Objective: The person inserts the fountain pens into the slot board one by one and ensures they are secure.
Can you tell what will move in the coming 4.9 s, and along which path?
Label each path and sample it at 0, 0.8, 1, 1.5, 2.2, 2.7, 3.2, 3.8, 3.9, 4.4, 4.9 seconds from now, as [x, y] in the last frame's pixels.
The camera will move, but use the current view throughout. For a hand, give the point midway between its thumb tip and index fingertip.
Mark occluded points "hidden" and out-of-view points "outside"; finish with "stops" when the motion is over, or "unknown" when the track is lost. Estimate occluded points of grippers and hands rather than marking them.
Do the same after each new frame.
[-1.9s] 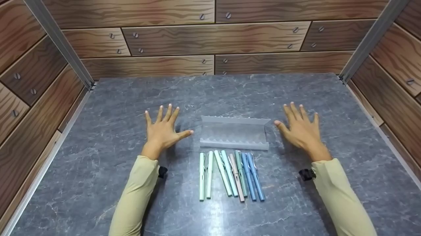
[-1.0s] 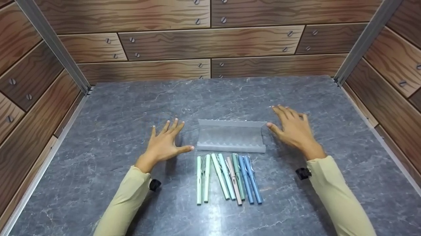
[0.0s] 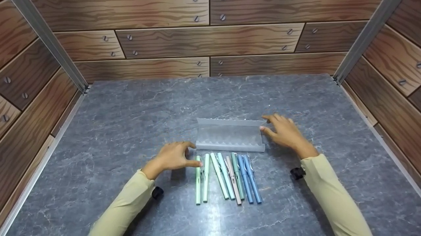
light green fountain pen: [198, 180] [198, 180] [198, 180] [199, 180] [197, 178] [194, 179] [194, 175] [196, 161] [196, 158] [196, 146] [197, 135]
left hand: [206, 158] [208, 165] [208, 165] [208, 165] [208, 165] [206, 165] [205, 160] [206, 146] [205, 144] [206, 132] [207, 123]

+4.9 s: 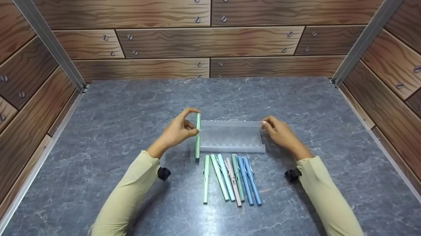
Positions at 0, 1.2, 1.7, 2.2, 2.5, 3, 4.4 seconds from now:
light green fountain pen: [198, 136] [199, 124] [201, 126] stops
left hand: [207, 124] [207, 114] [208, 117] [209, 119] [209, 120] [209, 120] [208, 124]

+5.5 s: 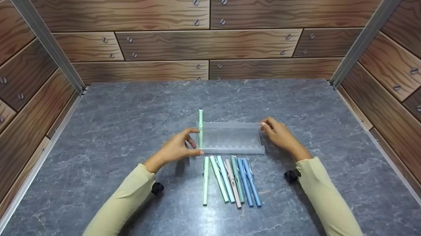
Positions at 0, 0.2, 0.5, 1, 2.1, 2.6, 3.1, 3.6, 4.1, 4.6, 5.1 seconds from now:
light green fountain pen: [206, 181] [206, 181] [206, 181] [206, 181] [206, 181] [206, 181] [207, 181] [207, 180] [216, 183] stops
left hand: [209, 144] [209, 149] [210, 157] [213, 164] [213, 168] [213, 168] [211, 168] [212, 167] [211, 166] [213, 170] [214, 171]

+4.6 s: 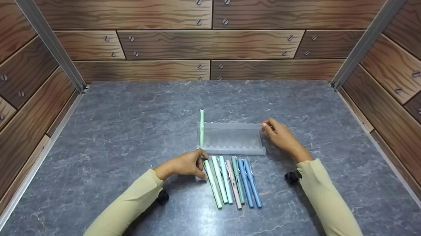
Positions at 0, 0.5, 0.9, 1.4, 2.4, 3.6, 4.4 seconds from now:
light green fountain pen: [213, 185] [213, 185] [211, 184] [208, 187] [207, 181] [205, 173] [205, 159]
left hand: [214, 170] [214, 172] [213, 171] [213, 172] [212, 167] [211, 159] [210, 146]

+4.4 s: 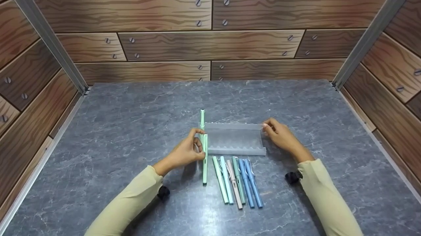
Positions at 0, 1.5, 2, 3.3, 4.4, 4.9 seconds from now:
light green fountain pen: [205, 159] [208, 134] [207, 127] stops
left hand: [211, 146] [214, 125] [212, 119] [216, 123] [216, 124] [220, 135]

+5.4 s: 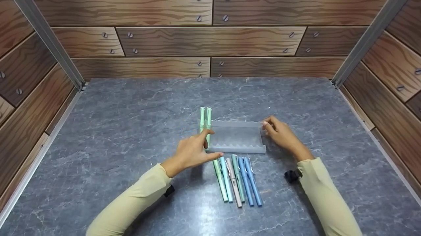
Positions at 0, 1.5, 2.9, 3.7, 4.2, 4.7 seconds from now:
light green fountain pen: [220, 178] [220, 178] [218, 176] [218, 172] [218, 158] [219, 145]
left hand: [225, 146] [224, 166] [223, 163] [225, 158] [226, 144] [227, 133]

